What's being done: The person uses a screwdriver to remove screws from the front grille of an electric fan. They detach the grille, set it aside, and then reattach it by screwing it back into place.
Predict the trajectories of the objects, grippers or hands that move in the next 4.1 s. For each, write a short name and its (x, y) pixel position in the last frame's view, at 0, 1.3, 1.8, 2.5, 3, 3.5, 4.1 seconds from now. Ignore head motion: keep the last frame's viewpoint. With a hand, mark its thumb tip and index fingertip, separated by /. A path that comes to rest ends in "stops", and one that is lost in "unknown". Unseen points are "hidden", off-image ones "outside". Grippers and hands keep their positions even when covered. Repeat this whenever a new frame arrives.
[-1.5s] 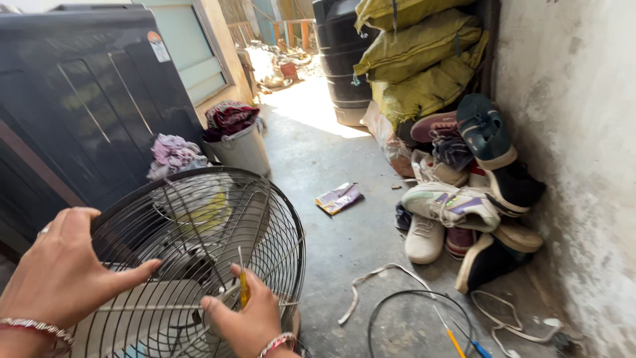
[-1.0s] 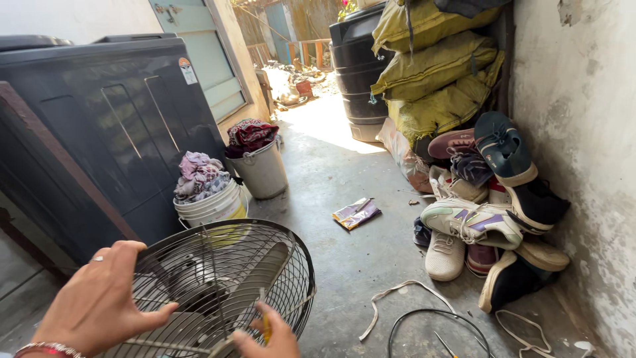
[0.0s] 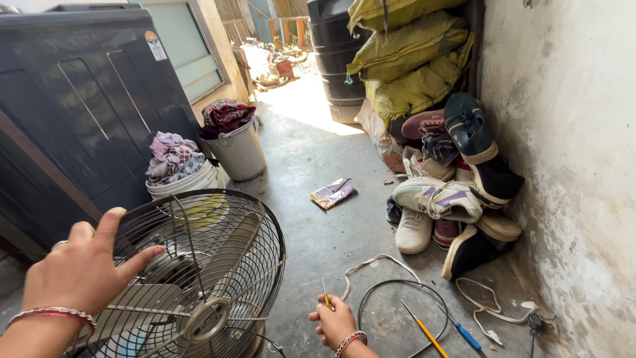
electric fan with wire grille: (179, 283) (179, 280) (194, 278) stops
small yellow screwdriver: (327, 298) (312, 321) (337, 312) (421, 288) (426, 288) (382, 305) (355, 356)
left hand: (158, 251)/(113, 211) (175, 252)/(141, 191) (195, 242)/(165, 197) (390, 329)/(380, 296) (357, 318)/(348, 300) (332, 351)/(326, 341) outside
right hand: (320, 306)/(319, 300) (305, 329)/(305, 324) (330, 323)/(328, 320) (428, 295)/(425, 292) (441, 288)/(441, 292) (378, 312)/(378, 308) outside/(361, 357)

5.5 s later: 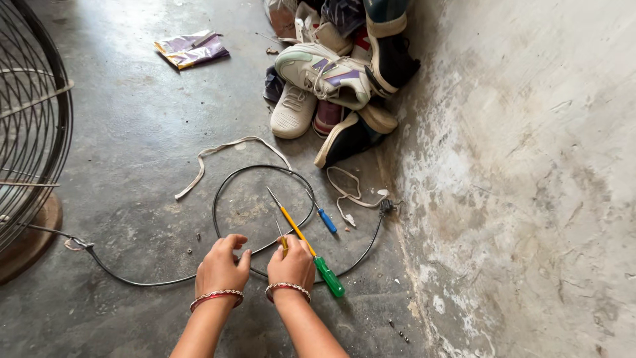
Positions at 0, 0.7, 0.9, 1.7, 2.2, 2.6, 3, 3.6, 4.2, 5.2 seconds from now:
electric fan with wire grille: (22, 124) (22, 124) (22, 124) (22, 124) (22, 124) (22, 124) outside outside outside outside
small yellow screwdriver: (283, 240) (267, 234) (252, 234) (92, 185) outside outside outside outside outside (135, 61)
left hand: (246, 252)/(240, 242) (149, 257)/(140, 246) (133, 254)/(121, 241) outside unknown
right hand: (279, 247)/(281, 241) (260, 239)/(263, 234) (244, 239)/(245, 234) (73, 200)/(84, 201) outside outside outside outside outside (121, 23)/(126, 36)

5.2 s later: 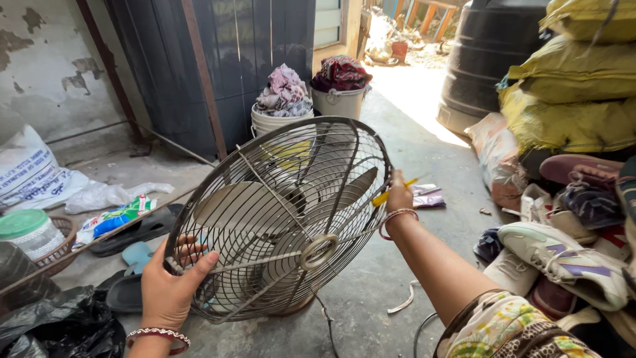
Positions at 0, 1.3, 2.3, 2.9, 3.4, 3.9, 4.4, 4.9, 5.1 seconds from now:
electric fan with wire grille: (283, 219) (297, 243) (323, 318) (329, 309) (332, 295) (327, 303) stops
small yellow screwdriver: (393, 192) (411, 165) (390, 194) (333, 319) outside outside outside outside outside
left hand: (212, 256)/(195, 240) (199, 276)/(198, 299) (217, 356)/outside outside outside outside outside outside outside
right hand: (399, 171)/(393, 176) (416, 136)/(410, 149) (374, 194)/(384, 207) (336, 327)/(335, 307) outside outside outside stops

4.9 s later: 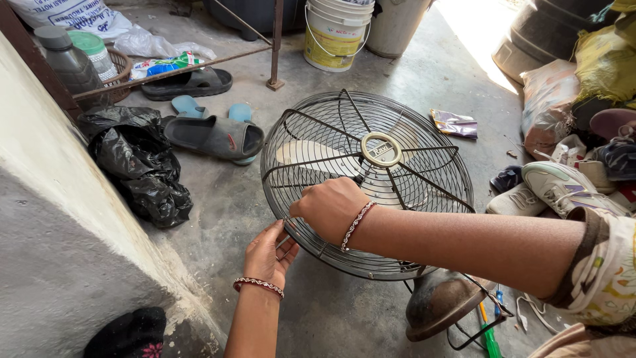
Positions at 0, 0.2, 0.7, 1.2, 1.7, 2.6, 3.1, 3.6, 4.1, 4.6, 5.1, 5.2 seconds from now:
right hand: (311, 215)/(293, 214) (309, 215)/(294, 216) (308, 213)/(299, 216) (303, 222)/(302, 218) (299, 221)/(310, 218) (308, 224)/(302, 215) (301, 220)/(301, 208) (293, 225)/(308, 210) (300, 220)/(303, 213) (303, 220)/(302, 215) (297, 211)/(305, 212) (297, 210)/(299, 209)

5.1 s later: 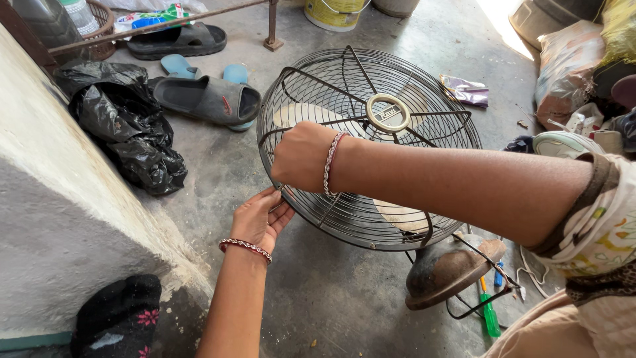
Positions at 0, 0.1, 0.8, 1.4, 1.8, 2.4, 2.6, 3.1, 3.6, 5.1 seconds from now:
left hand: (276, 193)/(281, 186) (277, 192)/(281, 186) (275, 186)/(267, 179) (286, 182)/(280, 180) (279, 182)/(276, 179) (278, 192)/(281, 185) stops
right hand: (298, 172)/(306, 173) (298, 170)/(300, 170) (297, 175)/(303, 175) (290, 172)/(285, 165) (286, 169)/(292, 162) (284, 172)/(289, 165) (284, 177)/(282, 172) (286, 176)/(298, 167) (292, 176)/(284, 178) (287, 180)/(300, 170)

